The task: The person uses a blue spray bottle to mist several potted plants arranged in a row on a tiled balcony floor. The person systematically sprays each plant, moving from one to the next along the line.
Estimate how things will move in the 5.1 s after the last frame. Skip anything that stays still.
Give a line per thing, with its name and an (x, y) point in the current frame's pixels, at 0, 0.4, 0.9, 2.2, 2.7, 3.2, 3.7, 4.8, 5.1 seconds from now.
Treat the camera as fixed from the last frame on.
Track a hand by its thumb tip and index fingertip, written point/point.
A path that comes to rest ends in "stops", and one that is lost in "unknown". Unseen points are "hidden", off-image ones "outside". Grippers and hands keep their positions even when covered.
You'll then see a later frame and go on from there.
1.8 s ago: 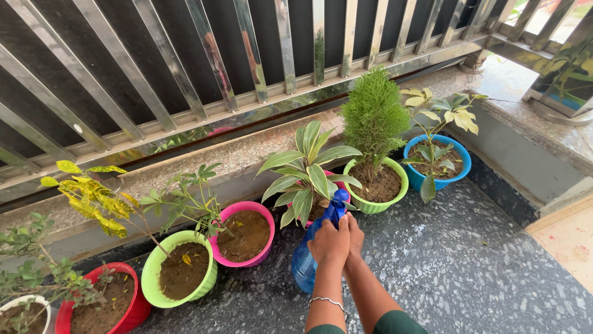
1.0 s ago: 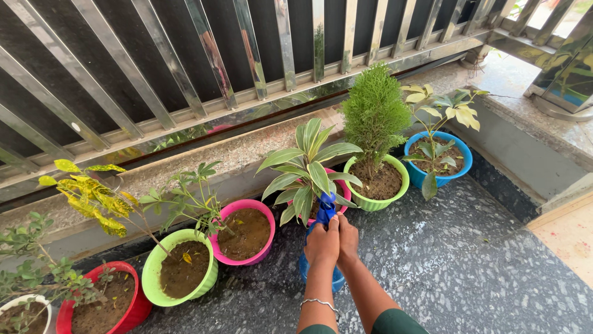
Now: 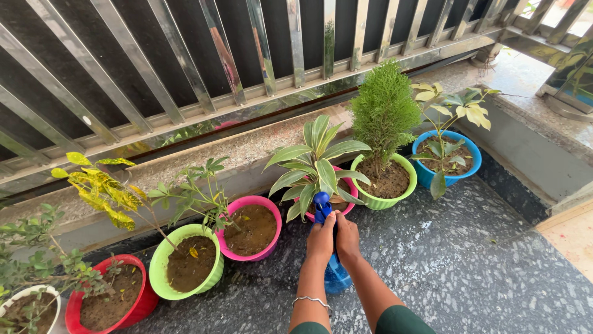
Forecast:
left hand: (332, 213)/(329, 219) (329, 215)/(328, 222) (326, 214)/(328, 220) (326, 215)/(328, 223) (335, 214)/(330, 223) (326, 212)/(327, 219) (319, 208)/(322, 218) (323, 220)/(329, 231) (329, 217)/(336, 233)
right hand: (338, 212)/(331, 229) (337, 213)/(328, 229) (335, 216)/(328, 230) (335, 216)/(328, 231) (341, 216)/(330, 223) (335, 211)/(326, 226) (328, 211)/(320, 226) (314, 259)/(321, 236) (332, 228)/(317, 209)

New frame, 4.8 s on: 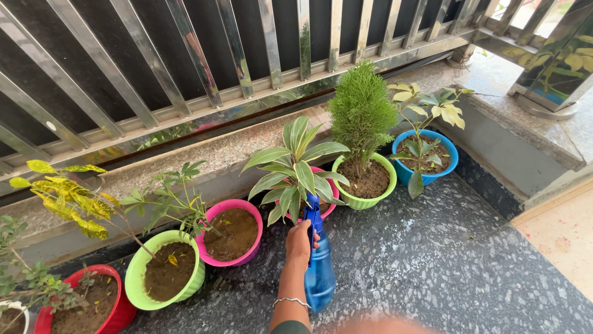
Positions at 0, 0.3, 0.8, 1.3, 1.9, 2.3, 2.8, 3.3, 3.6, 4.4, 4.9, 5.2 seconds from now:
blue spray bottle: (317, 258) (322, 254) (323, 252) (325, 252) (327, 228) (329, 255) (326, 260) (324, 260) (322, 260) (331, 259) (320, 257) (320, 254)
left hand: (308, 221)/(314, 232) (313, 218)/(321, 234) (312, 216)/(320, 232) (313, 216)/(321, 232) (315, 218)/(323, 234) (316, 216)/(324, 230) (314, 219)/(324, 231) (316, 210)/(325, 227) (316, 216)/(325, 227) (322, 210)/(303, 230) (313, 209)/(317, 226) (316, 211)/(318, 221)
right hand: (298, 260)/(305, 237) (314, 228)/(299, 210) (313, 231)/(302, 212) (308, 266)/(301, 223) (262, 239)/(260, 222) (296, 185)/(307, 197) (307, 212)/(316, 237) (310, 216)/(315, 234) (310, 221)/(317, 233) (320, 214)/(312, 228) (314, 212)/(305, 225) (316, 213)/(303, 227)

